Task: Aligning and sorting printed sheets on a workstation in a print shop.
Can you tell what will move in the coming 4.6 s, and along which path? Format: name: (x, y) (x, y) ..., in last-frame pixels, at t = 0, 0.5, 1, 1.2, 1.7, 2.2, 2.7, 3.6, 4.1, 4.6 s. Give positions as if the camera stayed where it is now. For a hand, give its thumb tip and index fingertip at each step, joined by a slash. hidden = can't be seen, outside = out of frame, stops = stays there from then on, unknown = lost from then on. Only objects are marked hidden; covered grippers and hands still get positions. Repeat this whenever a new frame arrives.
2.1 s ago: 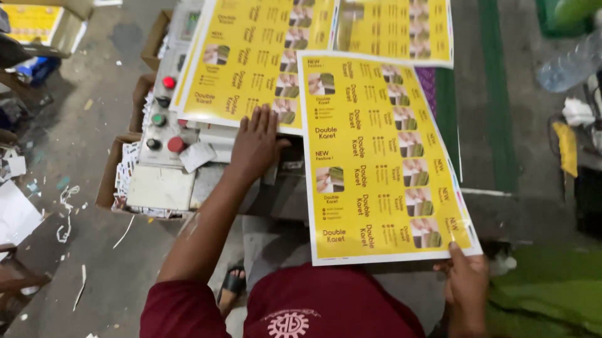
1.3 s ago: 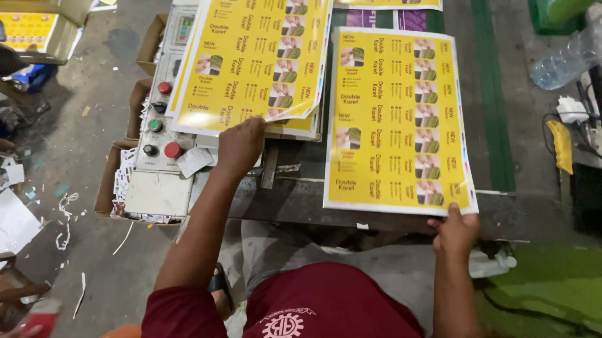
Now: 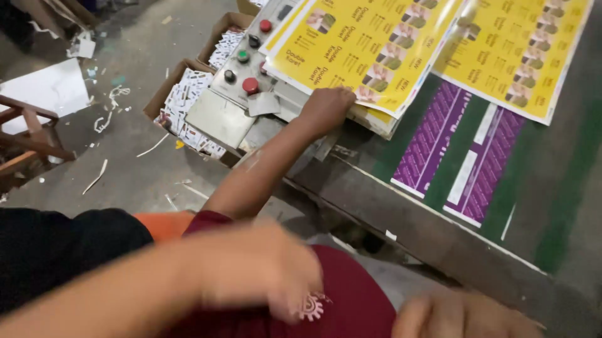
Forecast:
yellow printed sheet: (367, 42) (378, 117) (353, 193) (435, 150) (504, 75) outside outside outside hidden hidden
yellow printed sheet: hidden hidden (345, 85) (345, 85) (360, 40) (376, 22) (471, 115) (508, 79) (553, 34) (553, 34)
yellow printed sheet: hidden hidden hidden hidden hidden hidden (369, 14) (388, 28) (439, 118) (492, 174)
left hand: (345, 110)/(342, 111) (381, 125)/(384, 116) (399, 156)/(396, 137) (347, 122)/(341, 89) (327, 104)/(327, 100) (326, 106)/(329, 102) (398, 186)/(407, 164) (341, 109)/(344, 106) (405, 222)/(412, 205) (359, 133)/(359, 102)

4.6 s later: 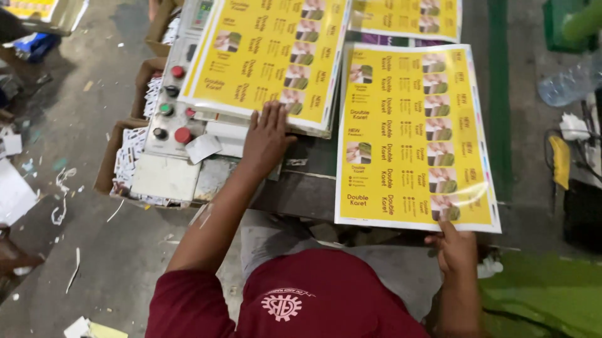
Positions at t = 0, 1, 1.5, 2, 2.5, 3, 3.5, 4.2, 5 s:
yellow printed sheet: (414, 136) (411, 1) (411, 1) (411, 1) hidden hidden hidden hidden hidden
yellow printed sheet: (271, 54) (308, 94) (383, 132) (399, 134) (397, 88) (401, 103) (401, 103) hidden hidden
yellow printed sheet: hidden (222, 19) (222, 19) (222, 19) (280, 79) (284, 148) (368, 147) (392, 123) (395, 49)
yellow printed sheet: hidden hidden hidden hidden hidden hidden (259, 88) (259, 88) (319, 111)
left hand: (294, 137)/(282, 108) (335, 180)/(336, 174) (300, 133)/(293, 115) (280, 135)/(279, 122) (281, 134)/(283, 125) (355, 179)/(350, 173) (295, 134)/(284, 111) (279, 131)/(279, 113) (364, 206)/(358, 197)
right hand: (442, 218)/(448, 208) (370, 188)/(367, 177) (432, 212)/(429, 206) (431, 217)/(430, 215) (427, 159)/(421, 161) (387, 175)/(377, 180) (438, 233)/(437, 226) (430, 205)/(429, 199) (377, 197)/(371, 190)

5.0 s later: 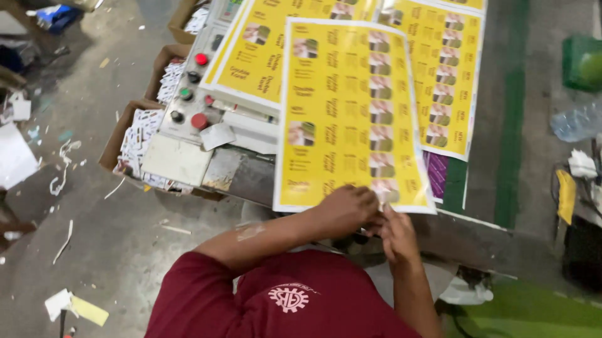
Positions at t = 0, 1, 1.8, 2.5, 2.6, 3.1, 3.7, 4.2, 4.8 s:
yellow printed sheet: (350, 115) (425, 159) (454, 38) (454, 38) (454, 38) (454, 38) hidden hidden hidden
yellow printed sheet: (256, 52) (306, 67) (339, 85) (418, 155) (433, 156) (449, 154) (515, 117) stops
yellow printed sheet: hidden hidden (299, 40) (299, 40) (299, 40) (306, 67) (331, 97) (381, 156) (440, 186)
left hand: (376, 215)/(370, 206) (294, 129)/(296, 120) (330, 175)/(331, 170) (315, 134)/(302, 106) (312, 137)/(298, 105) (296, 128)/(294, 125) (324, 174)/(327, 167) (354, 194)/(354, 180) (298, 137)/(297, 118)
right hand: (387, 209)/(381, 202) (440, 253)/(438, 249) (399, 210)/(399, 200) (427, 247)/(424, 242) (434, 250)/(429, 247) (427, 242)/(423, 239) (410, 225)/(411, 213) (407, 233)/(404, 228) (442, 274)/(438, 275)

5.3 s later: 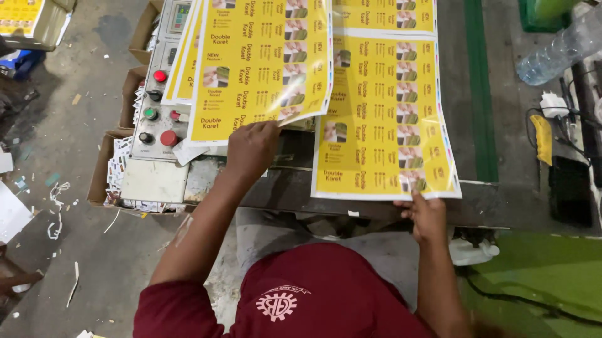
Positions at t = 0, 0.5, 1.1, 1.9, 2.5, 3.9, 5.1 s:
yellow printed sheet: (386, 117) (377, 29) (377, 29) (377, 29) (377, 29) hidden hidden
yellow printed sheet: (263, 66) (299, 121) (356, 148) (386, 131) (399, 92) (399, 92) hidden
yellow printed sheet: hidden (218, 65) (218, 65) (258, 67) (280, 112) (395, 156) (404, 54)
yellow printed sheet: hidden hidden hidden hidden (200, 56) (254, 68) (330, 128)
left hand: (277, 130)/(272, 130) (336, 200)/(333, 197) (292, 132)/(281, 111) (272, 127)/(271, 123) (317, 184)/(317, 180) (248, 122)/(249, 112) (353, 222)/(354, 200)
right hand: (415, 192)/(414, 188) (378, 215)/(375, 199) (420, 225)/(417, 220) (423, 212)/(421, 208) (406, 206)/(407, 195) (440, 236)/(437, 232) (372, 206)/(368, 201)

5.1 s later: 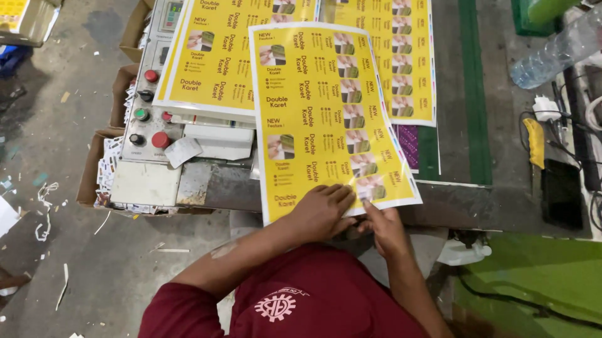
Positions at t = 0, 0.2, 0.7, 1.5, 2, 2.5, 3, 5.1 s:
yellow printed sheet: (329, 122) (350, 128) (401, 146) (379, 98) outside outside outside hidden
yellow printed sheet: (221, 52) (221, 52) (221, 52) (251, 48) (251, 49) (326, 129) (405, 139) outside
left hand: (350, 219)/(351, 196) (328, 188)/(329, 168) (276, 129)/(261, 103) (267, 123)/(265, 108) (269, 135)/(275, 123) (335, 189)/(331, 180) (269, 130)/(255, 103) (293, 105)/(285, 89)
right hand: (369, 203)/(365, 198) (395, 208)/(393, 202) (434, 228)/(432, 227) (402, 169)/(402, 167) (390, 156)/(388, 148) (377, 198)/(377, 187) (430, 216)/(431, 209) unknown

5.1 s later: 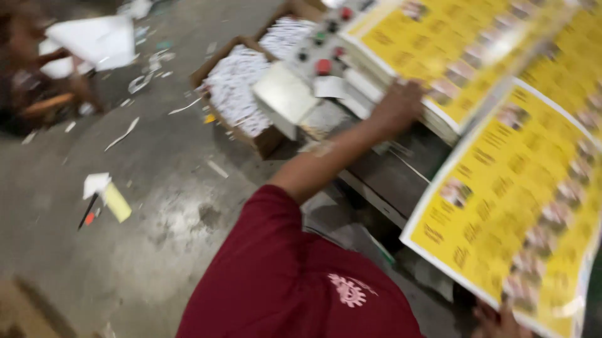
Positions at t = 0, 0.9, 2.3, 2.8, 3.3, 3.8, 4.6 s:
yellow printed sheet: (451, 47) (456, 15) (591, 206) outside stops
yellow printed sheet: hidden hidden (436, 45) (452, 99) (485, 178) (509, 240) (530, 166)
yellow printed sheet: hidden hidden hidden (528, 29) (528, 29) (528, 29) (517, 97)
left hand: (421, 114)/(424, 96) (399, 85)/(395, 89) (390, 114)/(396, 104) (406, 173)/(423, 167) (450, 239)/(471, 216) (390, 110)/(397, 83) (404, 153)/(411, 151)

